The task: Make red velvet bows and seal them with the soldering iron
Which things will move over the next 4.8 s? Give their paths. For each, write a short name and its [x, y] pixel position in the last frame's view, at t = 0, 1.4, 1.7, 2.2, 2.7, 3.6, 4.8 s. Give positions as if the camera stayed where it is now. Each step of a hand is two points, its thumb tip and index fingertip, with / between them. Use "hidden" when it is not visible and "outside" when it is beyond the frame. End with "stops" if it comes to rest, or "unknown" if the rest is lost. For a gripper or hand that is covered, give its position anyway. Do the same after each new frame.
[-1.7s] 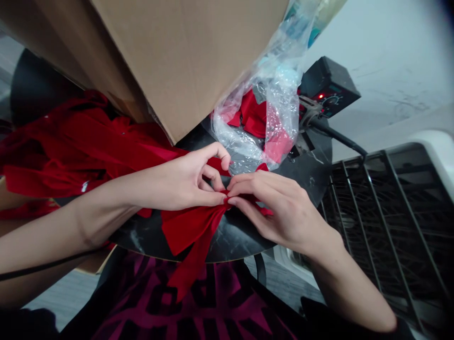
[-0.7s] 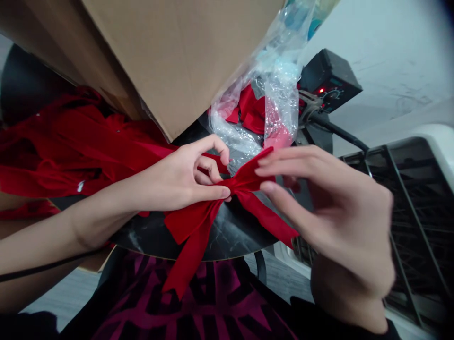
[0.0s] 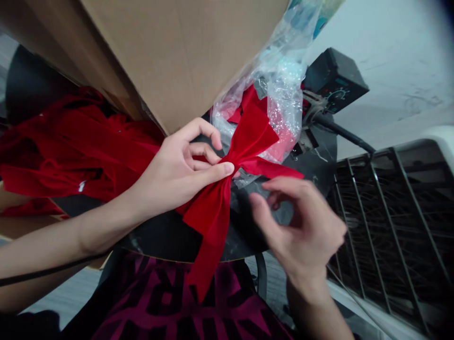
red velvet bow: [231, 167] [233, 155] [231, 158] [225, 166] [224, 167] stops
black soldering iron: [328, 123] [328, 123] [331, 122] [319, 144] [289, 195] [277, 183] [274, 181]
left hand: [241, 173]/[222, 151] [233, 156]/[233, 150] [230, 159]/[236, 152] [223, 169]/[231, 166] unknown
right hand: [250, 194]/[256, 184] [323, 141]/[321, 141] [332, 118]/[327, 114] unknown

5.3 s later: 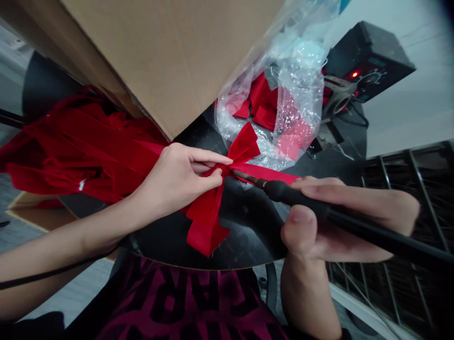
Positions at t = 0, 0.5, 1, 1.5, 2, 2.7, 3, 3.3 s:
red velvet bow: [226, 169] [226, 169] [226, 168] [226, 170] [230, 171] [239, 215] [230, 232] [217, 227]
black soldering iron: [286, 193] [286, 199] [281, 199] [376, 181] [446, 167] [362, 106] [363, 105] [358, 111]
left hand: [222, 174]/[235, 161] [223, 174]/[235, 163] [224, 173]/[236, 162] [224, 174]/[236, 164] [226, 177]/[238, 162] [236, 215]/[239, 194] [227, 237]/[224, 206] [218, 237]/[212, 206]

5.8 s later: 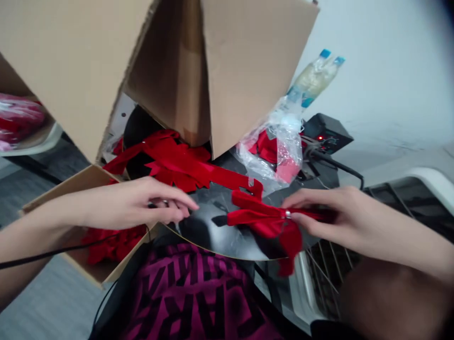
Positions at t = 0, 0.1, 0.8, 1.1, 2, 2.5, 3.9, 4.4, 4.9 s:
red velvet bow: [286, 215] [272, 214] [260, 175] [256, 171] [255, 169] [257, 164] [270, 180] stops
short red velvet strip: hidden hidden hidden hidden [266, 152] [264, 149] [289, 186] [269, 181] [267, 176]
left hand: [183, 213]/[198, 213] [229, 212]/[240, 179] [260, 175]/[267, 172] [260, 172]/[265, 167] [267, 154]/[261, 152] [261, 160]/[262, 150] [275, 191]/[269, 168] [266, 194]/[266, 177] [267, 184]/[261, 174]
right hand: [297, 223]/[287, 219] [277, 217]/[266, 218] [277, 154]/[271, 154] [279, 156]/[273, 151] [286, 145]/[279, 134] [269, 159]/[269, 151] [296, 193]/[299, 193] [271, 185]/[272, 186] [266, 183]/[271, 182]

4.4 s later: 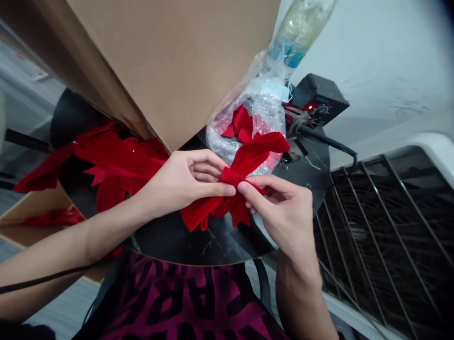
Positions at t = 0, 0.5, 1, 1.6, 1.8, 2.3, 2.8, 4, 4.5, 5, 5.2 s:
red velvet bow: [234, 182] [232, 179] [229, 176] [229, 175] [229, 175] [230, 175] [231, 176] [224, 178] [225, 177] [224, 187] [220, 194]
short red velvet strip: [235, 178] [231, 173] [230, 175] [229, 175] [230, 174] [230, 173] [231, 175] [227, 178] [226, 176] hidden hidden
left hand: [231, 197]/[231, 173] [232, 184]/[222, 173] [231, 175]/[220, 170] [229, 175]/[209, 174] [231, 176]/[211, 175] [229, 172]/[209, 171] [230, 179]/[211, 170] [226, 177]/[221, 172] [224, 182]/[218, 144] [223, 177]/[219, 193] [224, 196]/[222, 192]
right hand: [237, 184]/[240, 184] [232, 181]/[238, 179] [232, 183]/[239, 180] [232, 181]/[240, 183] [232, 181]/[239, 181] [232, 180]/[240, 186] [233, 181]/[242, 186] [229, 184]/[239, 186] [228, 183]/[234, 185] [235, 212]/[235, 212] [232, 215]/[222, 217]

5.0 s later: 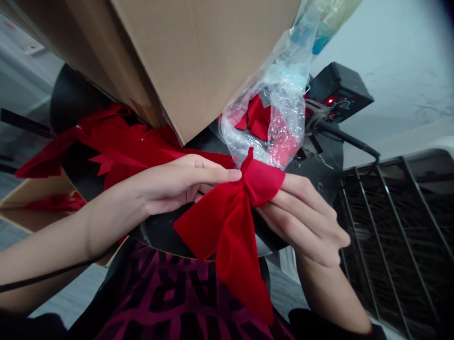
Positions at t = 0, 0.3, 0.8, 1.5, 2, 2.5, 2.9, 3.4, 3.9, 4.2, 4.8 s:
red velvet bow: [243, 184] [237, 191] [231, 174] [227, 177] [226, 176] [229, 181] [229, 174] [231, 186] [226, 196] [229, 199] [234, 187]
left hand: [246, 173]/[239, 191] [246, 194]/[242, 190] [237, 177]/[229, 165] [238, 173]/[224, 169] [227, 173]/[225, 175] [229, 178]/[227, 172] [229, 171]/[225, 167] [231, 185]/[220, 173] [235, 199]/[227, 174] [237, 208]/[235, 177] [235, 195]/[232, 172]
right hand: [251, 210]/[255, 211] [247, 212]/[240, 215] [253, 199]/[255, 198] [270, 180]/[271, 152] [257, 206]/[261, 191] [250, 205]/[239, 201] [245, 190]/[241, 185] [246, 205]/[233, 198] [231, 200]/[230, 195] [230, 203]/[235, 202] [244, 188]/[241, 187]

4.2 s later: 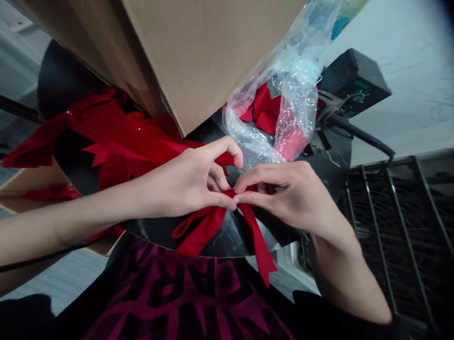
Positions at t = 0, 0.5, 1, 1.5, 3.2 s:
red velvet bow: [233, 196] [238, 184] [237, 174] [250, 170] [236, 166]
black soldering iron: [345, 126] [345, 126] [345, 126] [345, 126] [302, 183]
left hand: [241, 206]/[241, 173] [239, 192]/[237, 168] [244, 176]/[226, 160] [255, 169]/[253, 165] [234, 169]/[244, 165]
right hand: [234, 200]/[239, 199] [250, 185]/[246, 184] [263, 189]/[254, 184] [260, 179]/[259, 173] [297, 182]/[298, 186]

